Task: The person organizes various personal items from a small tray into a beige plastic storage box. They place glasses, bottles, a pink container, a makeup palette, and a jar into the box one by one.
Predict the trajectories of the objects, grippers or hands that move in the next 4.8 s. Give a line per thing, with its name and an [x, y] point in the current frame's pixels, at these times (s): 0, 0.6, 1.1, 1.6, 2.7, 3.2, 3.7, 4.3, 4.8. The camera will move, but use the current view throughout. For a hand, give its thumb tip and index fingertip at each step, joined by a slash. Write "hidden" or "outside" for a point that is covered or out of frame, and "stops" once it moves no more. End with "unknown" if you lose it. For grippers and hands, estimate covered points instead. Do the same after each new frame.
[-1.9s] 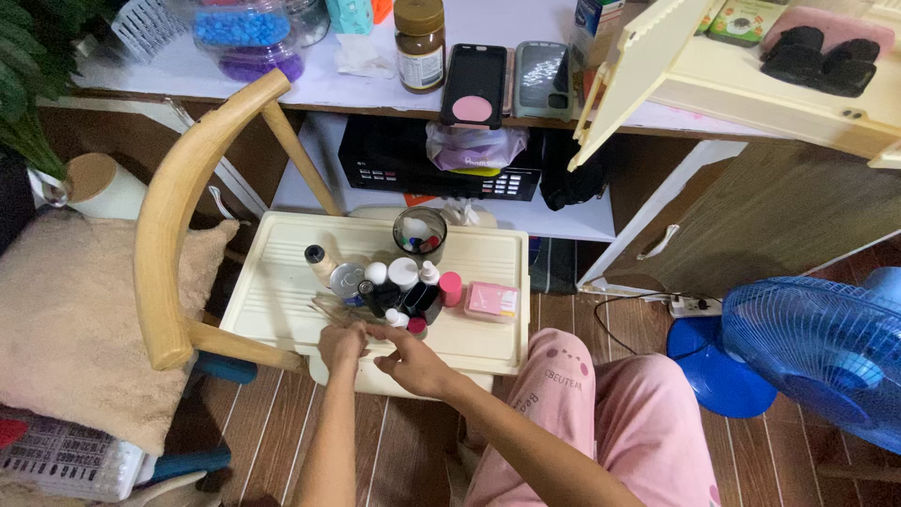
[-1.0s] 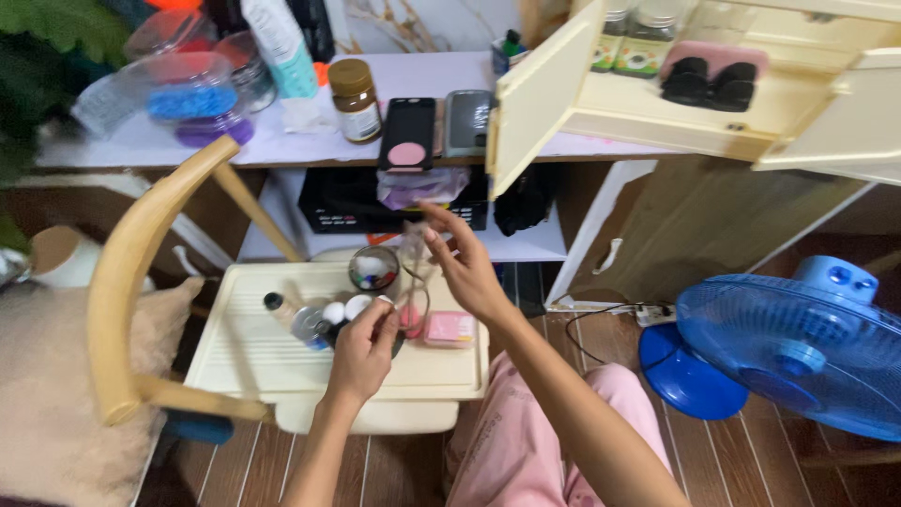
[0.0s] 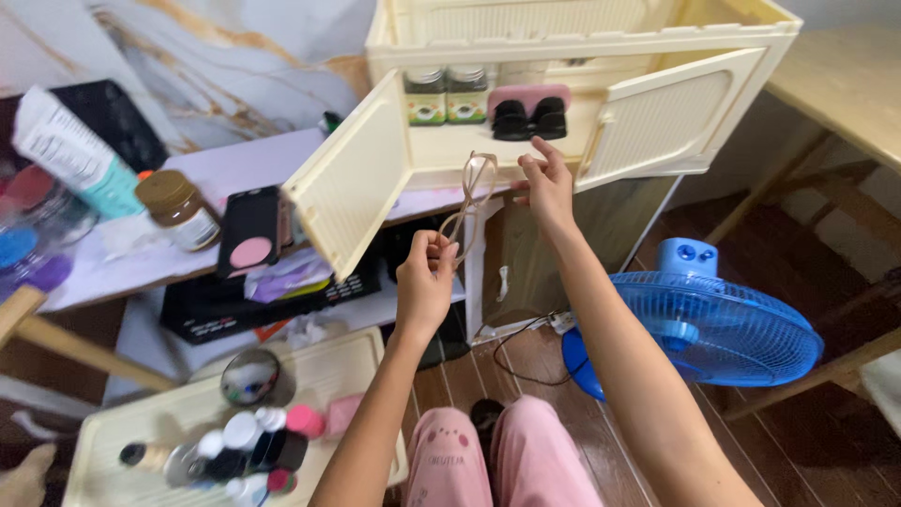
beige-framed eyeglasses: [470, 201] [525, 139] [555, 119] [552, 123] [535, 134] stops
beige ribbed storage box door: [662, 117] [685, 124] [723, 144] stops
left hand: [454, 243]/[445, 246] [495, 177]/[487, 176] [513, 146]/[510, 146] [516, 137]/[515, 137] [500, 147]/[495, 137] [495, 135]/[495, 120] [492, 138]/[493, 125] [446, 219]/[448, 210] [341, 341]/[341, 332]
right hand: [525, 157]/[534, 138] [553, 195]/[610, 175] [626, 196]/[695, 189] [614, 129]/[623, 103] [568, 146]/[574, 140] [580, 130]/[590, 114] [583, 123]/[592, 102] [500, 187]/[502, 164] [393, 320]/[388, 298]

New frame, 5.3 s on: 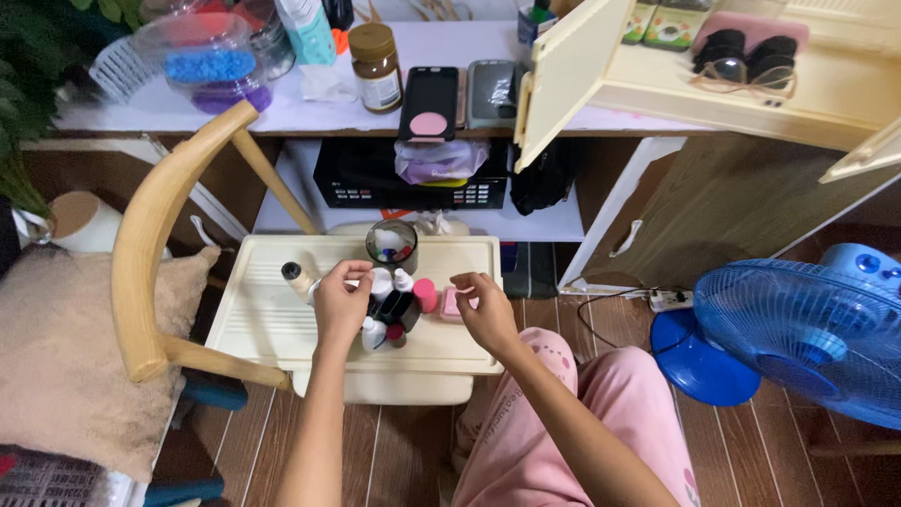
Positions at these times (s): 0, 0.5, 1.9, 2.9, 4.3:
beige ribbed storage box door: [570, 73] [570, 73] [570, 73] [604, 53] [553, 93]
left hand: [370, 275]/[368, 267] [434, 309]/[433, 308] [443, 222]/[442, 214] [594, 149]/[576, 134] [374, 328]/[356, 324]
right hand: [459, 297]/[456, 281] [475, 336]/[477, 285] [456, 220]/[496, 162] [527, 219]/[545, 199] [387, 333]/[385, 322]

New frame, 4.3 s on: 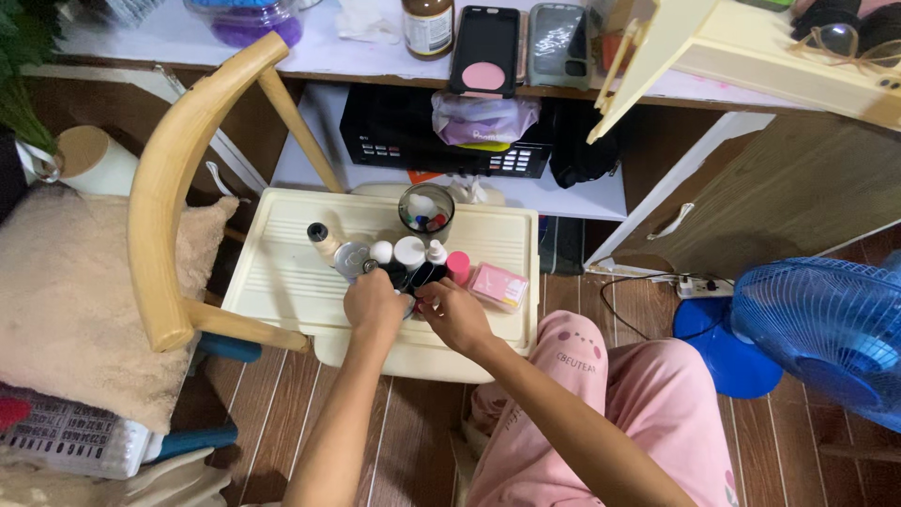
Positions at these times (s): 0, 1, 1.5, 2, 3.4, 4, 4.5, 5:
dark green bottle with black cap: [401, 277] [401, 277] [396, 287] [393, 291] [729, 208] [855, 66] outside [747, 7]
white teardrop-shaped bottle: [405, 304] [356, 306] stops
left hand: [406, 299]/[388, 293] [389, 329]/[385, 326] [407, 305]/[382, 284] [412, 298]/[379, 291] [709, 240]/[690, 178] [834, 108]/[801, 63] [811, 22]/outside [747, 6]/outside
right hand: [422, 307]/[420, 294] [426, 298]/[419, 280] [426, 304]/[406, 277] [425, 305]/[412, 274] [667, 236]/[687, 204] [779, 116]/[801, 102] [770, 46]/[813, 11] [738, 31]/[746, 15]

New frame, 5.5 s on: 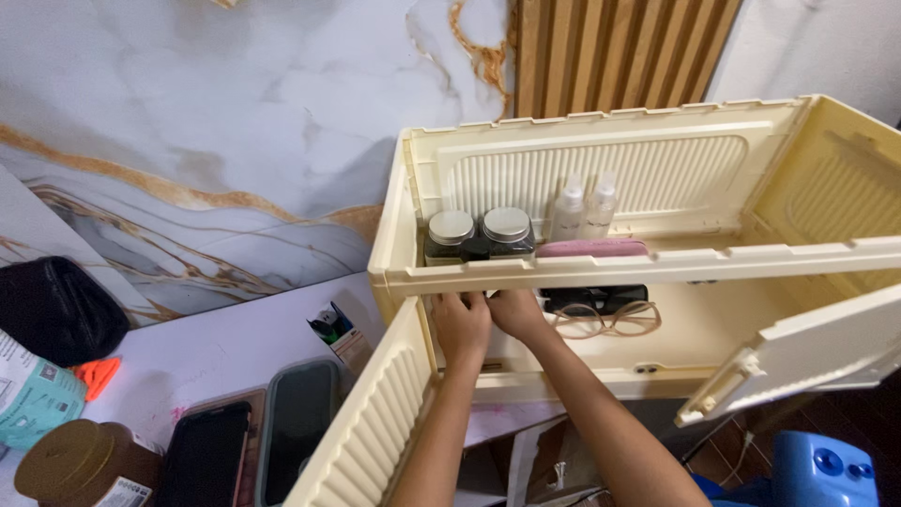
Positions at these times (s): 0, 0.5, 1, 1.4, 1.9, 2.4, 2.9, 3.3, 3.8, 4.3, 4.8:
dark green bottle with black cap: [476, 252] [455, 259] [437, 252] [442, 264] stops
left hand: [475, 283]/[454, 275] [472, 286]/[437, 281] [476, 274]/[421, 278] [495, 284]/[458, 268] [507, 349]/[482, 316] outside/[454, 476] outside outside outside outside outside
right hand: [475, 294]/[478, 279] [474, 286]/[478, 281] [478, 295]/[481, 276] [487, 310]/[486, 293] [510, 353]/[504, 328] [521, 505]/[506, 474] outside outside outside outside outside

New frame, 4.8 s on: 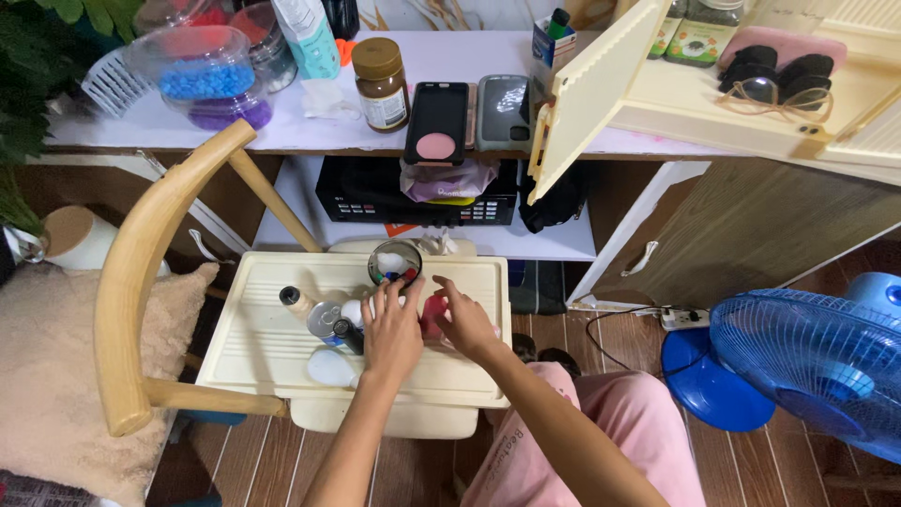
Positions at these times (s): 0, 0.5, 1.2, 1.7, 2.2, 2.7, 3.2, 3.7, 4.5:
pink cylindrical bottle: [434, 315] [464, 298] [583, 251] [692, 182] [708, 91] [681, 62] [663, 51] [661, 57] [643, 53]
left hand: [414, 315]/[418, 279] [470, 322]/[444, 278] [582, 268]/[566, 248] [667, 226]/[657, 193] [673, 144]/[662, 115] [658, 94]/[655, 70] [650, 87]/[644, 84] [645, 83]/[632, 72] [630, 90]/[622, 95]
right hand: [436, 317]/[437, 276] [473, 270]/[489, 244] [574, 255]/[572, 242] [676, 182]/[669, 177] [701, 97]/[696, 91] [673, 68]/[675, 65] [649, 75]/[660, 64] [639, 91]/[655, 75] [635, 81]/[647, 72]

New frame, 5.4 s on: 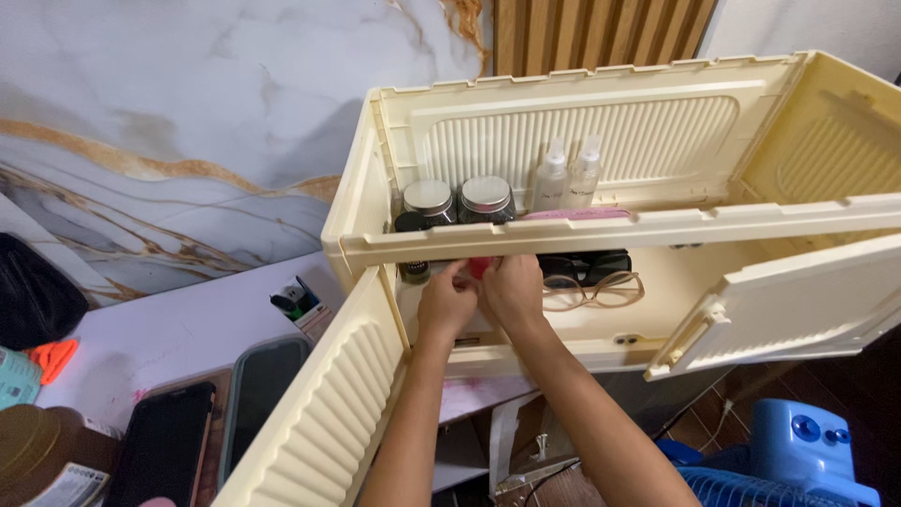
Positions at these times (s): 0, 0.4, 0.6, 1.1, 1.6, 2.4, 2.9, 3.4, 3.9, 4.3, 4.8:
pink cylindrical bottle: [479, 265] [485, 257] [488, 251] [497, 261] stops
left hand: [471, 286]/[469, 260] [479, 268]/[473, 249] [480, 265]/[475, 247] [491, 300]/[490, 284] [431, 411]/[475, 395] outside outside outside outside outside outside
right hand: [499, 257]/[496, 250] [504, 242]/[504, 231] [504, 245]/[504, 232] [513, 287]/[515, 253] [574, 385]/[556, 355] outside outside outside outside outside outside

